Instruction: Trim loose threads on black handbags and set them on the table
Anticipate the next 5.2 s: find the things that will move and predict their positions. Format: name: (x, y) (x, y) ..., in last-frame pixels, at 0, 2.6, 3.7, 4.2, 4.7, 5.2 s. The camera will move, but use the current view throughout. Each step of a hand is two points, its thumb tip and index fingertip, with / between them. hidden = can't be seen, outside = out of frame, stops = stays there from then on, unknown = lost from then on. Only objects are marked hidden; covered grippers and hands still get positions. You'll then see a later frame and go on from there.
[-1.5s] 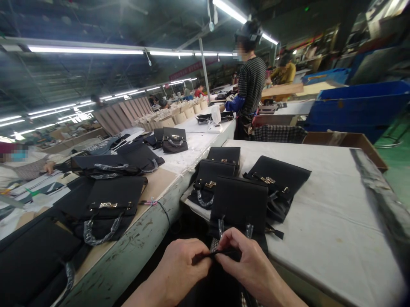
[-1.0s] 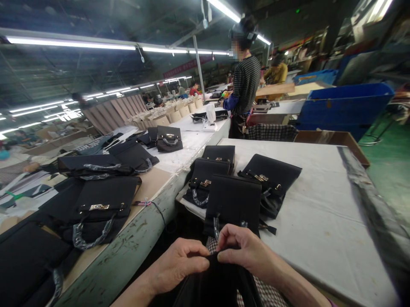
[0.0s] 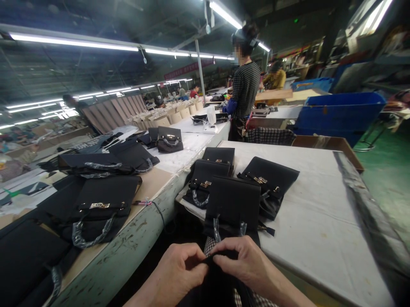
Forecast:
black handbag: (215, 287) outside outside outside outside outside
left hand: (210, 265)/(208, 275) (245, 288)/(235, 282) (241, 287)/(230, 283) (239, 282)/(228, 281) (239, 281)/(231, 282) (239, 277)/(234, 278)
right hand: (218, 256)/(209, 259) outside outside outside outside outside

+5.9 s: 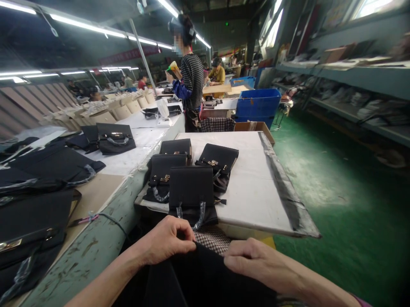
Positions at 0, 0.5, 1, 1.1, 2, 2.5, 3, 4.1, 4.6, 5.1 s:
black handbag: (195, 281) (196, 284) (202, 287) (200, 290) (163, 288) (165, 292) (150, 300) (154, 289) (158, 290) (161, 290)
left hand: (195, 245)/(192, 249) (190, 250)/(187, 254) (196, 251)/(193, 255) (196, 253)/(192, 259) (166, 259)/(162, 265) (166, 258)/(162, 264) (156, 274)/(152, 258) (143, 263)/(144, 265) (147, 264)/(152, 268) (145, 264)/(150, 268)
right hand: (232, 265)/(246, 277) (211, 258)/(233, 258) (249, 281)/(239, 287) (247, 290)/(235, 295) (190, 273)/(173, 281) (190, 281)/(176, 293) (168, 263)/(163, 274) (167, 257)/(160, 266) (174, 260)/(169, 264) (171, 260)/(170, 264)

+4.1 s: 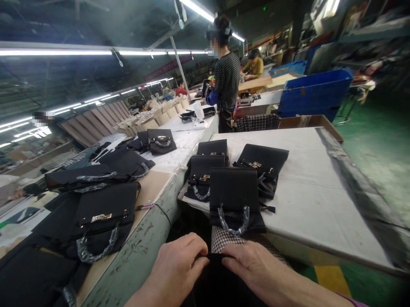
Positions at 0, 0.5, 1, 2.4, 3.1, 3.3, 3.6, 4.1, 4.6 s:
black handbag: (217, 285) (219, 287) (221, 288) (221, 294) (218, 286) (220, 284) (220, 283) (214, 285) (219, 286)
left hand: (202, 257)/(205, 259) (207, 259)/(212, 264) (204, 258)/(209, 264) (202, 261)/(208, 264) (210, 258)/(211, 268) (212, 260)/(214, 260) (215, 256)/(219, 261) (200, 261)/(207, 270) (207, 260)/(210, 266)
right hand: (226, 258)/(219, 264) (232, 262)/(226, 265) (228, 261)/(226, 265) (221, 257)/(216, 259) (225, 265)/(222, 264) (227, 261)/(240, 271) (226, 259)/(234, 268) (225, 257)/(244, 270) (226, 253)/(244, 265)

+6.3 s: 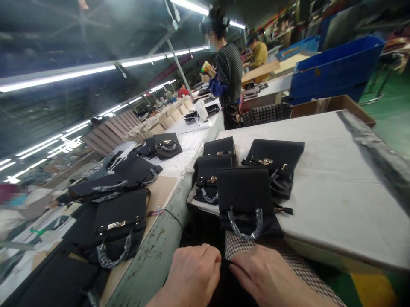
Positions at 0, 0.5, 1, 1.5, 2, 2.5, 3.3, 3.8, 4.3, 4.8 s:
black handbag: (225, 290) (229, 281) (231, 278) (236, 297) (239, 275) (235, 271) hidden hidden hidden (232, 277)
pink thread snips on a cord: (156, 212) (156, 212) (156, 212) (156, 212) (156, 212) (156, 212) (159, 212) (181, 220) (224, 237) (229, 211)
left hand: (216, 262)/(218, 265) (221, 275)/(215, 267) (219, 255)/(220, 252) (221, 267)/(221, 267) (226, 252)/(225, 252) (228, 258)/(228, 262) (158, 211)/(162, 209) unknown

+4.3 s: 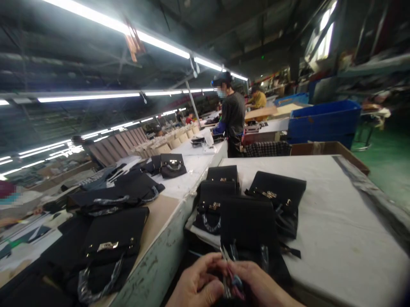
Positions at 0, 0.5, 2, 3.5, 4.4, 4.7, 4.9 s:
pink thread snips on a cord: (231, 273) (237, 243) hidden (221, 296) (224, 298) stops
left hand: (224, 281)/(228, 260) outside (203, 303)/(202, 305) (208, 300)/(202, 306) stops
right hand: (219, 259)/(220, 277) (240, 247)/(237, 253) (211, 279)/(218, 283) (214, 287)/(218, 292) stops

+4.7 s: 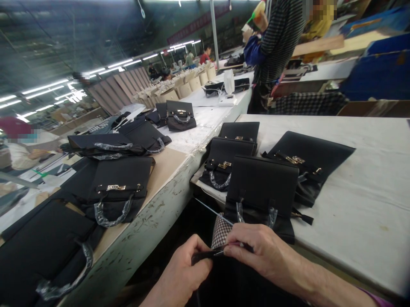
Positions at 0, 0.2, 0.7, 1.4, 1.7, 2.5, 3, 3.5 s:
black handbag: (237, 284) (237, 285) (240, 285) (238, 288) (235, 290) (250, 284) (257, 303) outside
pink thread snips on a cord: (226, 248) (227, 249) (227, 248) (243, 231) (233, 209) (267, 193) (287, 223) (287, 223)
left hand: (216, 256)/(208, 262) (217, 257)/(209, 261) (219, 257)/(211, 261) (214, 259)/(214, 268) (211, 260)/(210, 268) (227, 253)/(224, 259) (236, 266)/(236, 270) (240, 263)/(234, 271)
right hand: (224, 248)/(228, 255) (225, 246)/(228, 253) (227, 246)/(229, 253) (229, 238)/(233, 245) (234, 214)/(234, 216) (264, 187)/(260, 177) (254, 269)/(266, 289) (260, 268)/(262, 280)

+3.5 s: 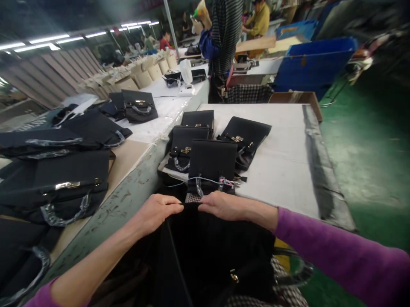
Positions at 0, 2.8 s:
black handbag: (215, 256) (313, 231)
left hand: (184, 206)/(183, 214) (252, 205)/(246, 214)
right hand: (199, 207)/(202, 215) (378, 231)/(368, 232)

